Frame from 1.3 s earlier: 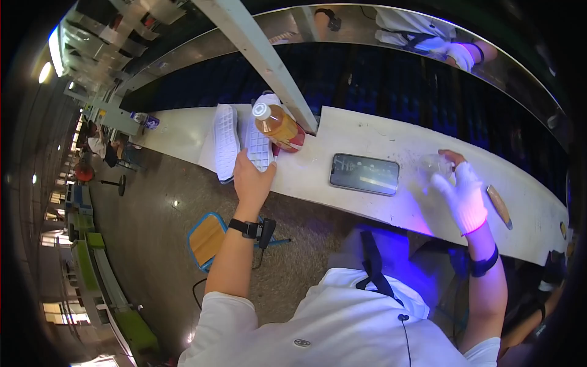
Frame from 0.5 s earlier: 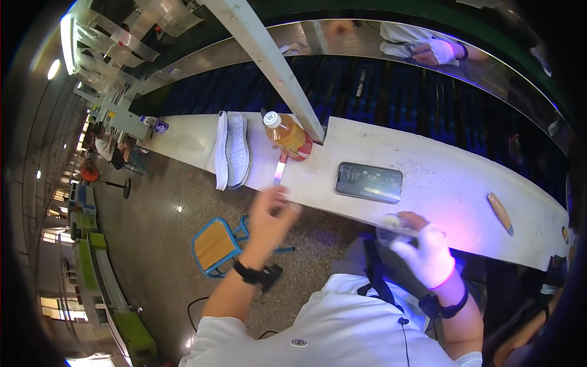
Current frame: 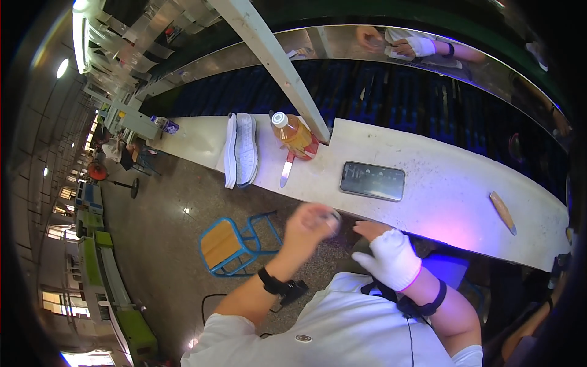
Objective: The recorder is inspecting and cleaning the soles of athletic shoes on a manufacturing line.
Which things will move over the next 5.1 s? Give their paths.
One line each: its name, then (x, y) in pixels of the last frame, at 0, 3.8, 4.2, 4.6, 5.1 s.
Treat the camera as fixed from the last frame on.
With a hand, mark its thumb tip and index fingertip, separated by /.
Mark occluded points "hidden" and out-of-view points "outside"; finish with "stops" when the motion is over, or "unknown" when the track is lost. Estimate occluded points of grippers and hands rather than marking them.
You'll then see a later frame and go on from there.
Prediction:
left hand: (332, 222)/(327, 207) (453, 221)/(456, 206) stops
right hand: (361, 257)/(361, 234) (478, 211)/(481, 208) stops

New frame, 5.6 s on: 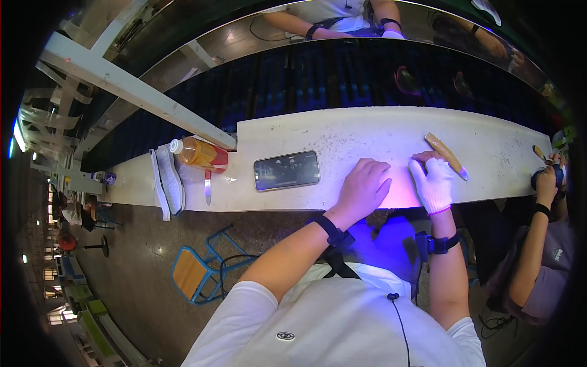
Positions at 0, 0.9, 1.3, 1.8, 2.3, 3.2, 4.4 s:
right hand: (413, 164)/(417, 161) (414, 164)/(417, 162) (414, 164)/(417, 161) (414, 163)/(417, 161) (414, 163)/(418, 161) (414, 164)/(417, 162) (413, 78)/(420, 71)

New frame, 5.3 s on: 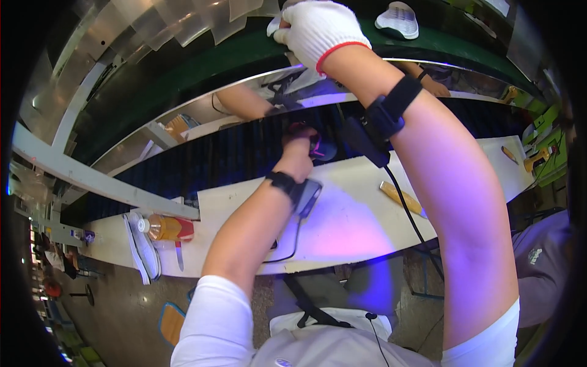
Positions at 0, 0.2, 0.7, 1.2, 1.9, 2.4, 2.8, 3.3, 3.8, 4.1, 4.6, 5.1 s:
navy shoe upper with pink laces: (314, 143) (331, 208) (319, 242) (312, 300) (382, 322) (373, 297) (375, 284) (344, 273) (328, 270) (310, 269) (308, 261) (328, 283)
white sole with dark tread: (278, 26) (319, 60) (430, 215) (412, 250) (365, 290) (354, 305) (345, 301) (314, 299) (307, 298) (295, 290) (303, 286) (345, 296)
left hand: (314, 128)/(308, 131) (323, 182)/(331, 181) (360, 221)/(350, 203) (361, 259)/(353, 226) (348, 303)/(339, 285) (343, 317)/(321, 300) (330, 306)/(325, 276) (319, 315)/(308, 277) (295, 309)/(284, 288) (286, 302)/(267, 250) (292, 293)/(268, 248) (320, 307)/(329, 266)
right hand: (283, 30)/(290, 24) (280, 22)/(287, 21) (476, 245)/(480, 230) (444, 268)/(437, 241) (372, 295)/(383, 279) (349, 312)/(371, 294) (332, 311)/(358, 295) (319, 300)/(332, 281) (313, 296)/(335, 271) (305, 290)/(321, 275) (308, 286)/(317, 280) (343, 289)/(368, 260)

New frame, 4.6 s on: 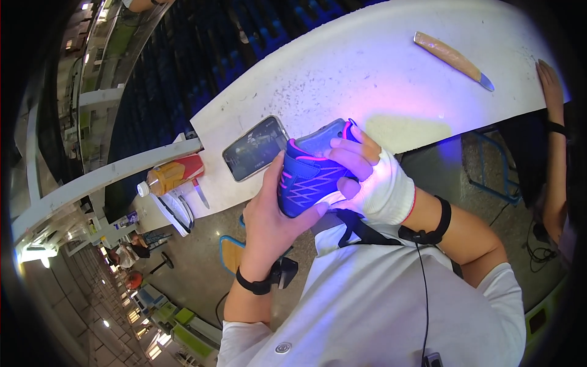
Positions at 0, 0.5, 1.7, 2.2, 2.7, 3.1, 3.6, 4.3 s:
navy shoe upper with pink laces: (314, 172) (378, 160) (411, 168) (427, 131) (421, 126) (409, 124) (347, 103) (365, 92)
white sole with dark tread: (330, 199) (387, 213) (426, 227) (445, 163) (430, 159) (412, 149) (392, 84) (400, 87)
left hand: (322, 208)/(281, 155) (353, 231)/(352, 173) (426, 225)/(403, 205) (412, 173)/(409, 152) (414, 170)/(407, 147) (382, 169)/(375, 121) (390, 160)/(351, 57) (390, 124)/(336, 63)
right hand: (342, 195)/(351, 185) (384, 200)/(415, 155) (407, 256)/(440, 215) (482, 159)/(474, 137) (436, 172)/(449, 144) (442, 149)/(453, 120) (356, 116)/(350, 54) (364, 39)/(351, 42)

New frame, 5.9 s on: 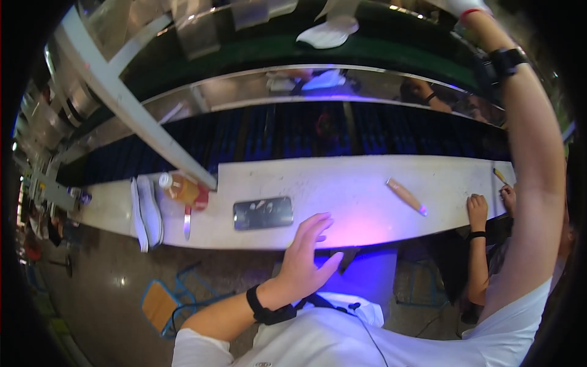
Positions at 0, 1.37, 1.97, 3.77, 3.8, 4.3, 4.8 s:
navy shoe upper with pink laces: (328, 126) (350, 205) (373, 214) (353, 236) (351, 235) (325, 239) (308, 245)
white sole with dark tread: (327, 34) (430, 152) (413, 232) (365, 265) (363, 265) (326, 265) (311, 266)
left hand: (338, 254)/(333, 218) (337, 209)/(339, 192) (378, 232)/(375, 203) (356, 266)/(351, 241) (354, 260)/(350, 240) (335, 285)/(330, 245) (301, 277)/(294, 253)
right hand: outside (473, 187)/(471, 172) (434, 244)/(428, 231) (350, 275)/(372, 261) (348, 272)/(370, 259) (330, 269)/(346, 252) (321, 267)/(343, 249)

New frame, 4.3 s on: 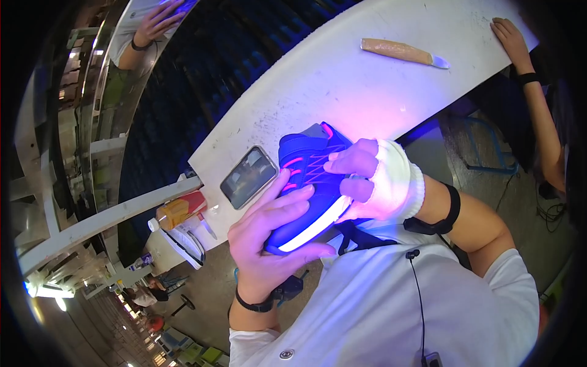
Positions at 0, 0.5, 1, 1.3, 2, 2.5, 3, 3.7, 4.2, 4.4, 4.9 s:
navy shoe upper with pink laces: (310, 182) (299, 193) (302, 186) (303, 194) (372, 151) (365, 158) (403, 124) (337, 131) (320, 134) (303, 136) (355, 99)
white sole with dark tread: (316, 226) (308, 227) (322, 211) (319, 223) (400, 192) (396, 207) (431, 150) (384, 114) (371, 115) (335, 95) (380, 84)
left hand: (337, 250)/(304, 203) (300, 248)/(277, 225) (319, 218)/(274, 181) (313, 244)/(280, 183) (394, 194)/(369, 179) (395, 196)/(365, 190) (394, 166)/(388, 151) (363, 176)/(321, 89) (343, 166)/(303, 109) (322, 152)/(292, 122) (379, 134)/(326, 76)
right hand: (337, 215)/(344, 187) (331, 211)/(345, 178) (327, 203)/(331, 193) (340, 198)/(347, 185) (391, 237)/(398, 174) (386, 249)/(382, 190) (456, 152)/(448, 120) (416, 68)/(395, 82) (383, 55)/(353, 65) (316, 28)/(289, 52) (349, 66)/(340, 63)

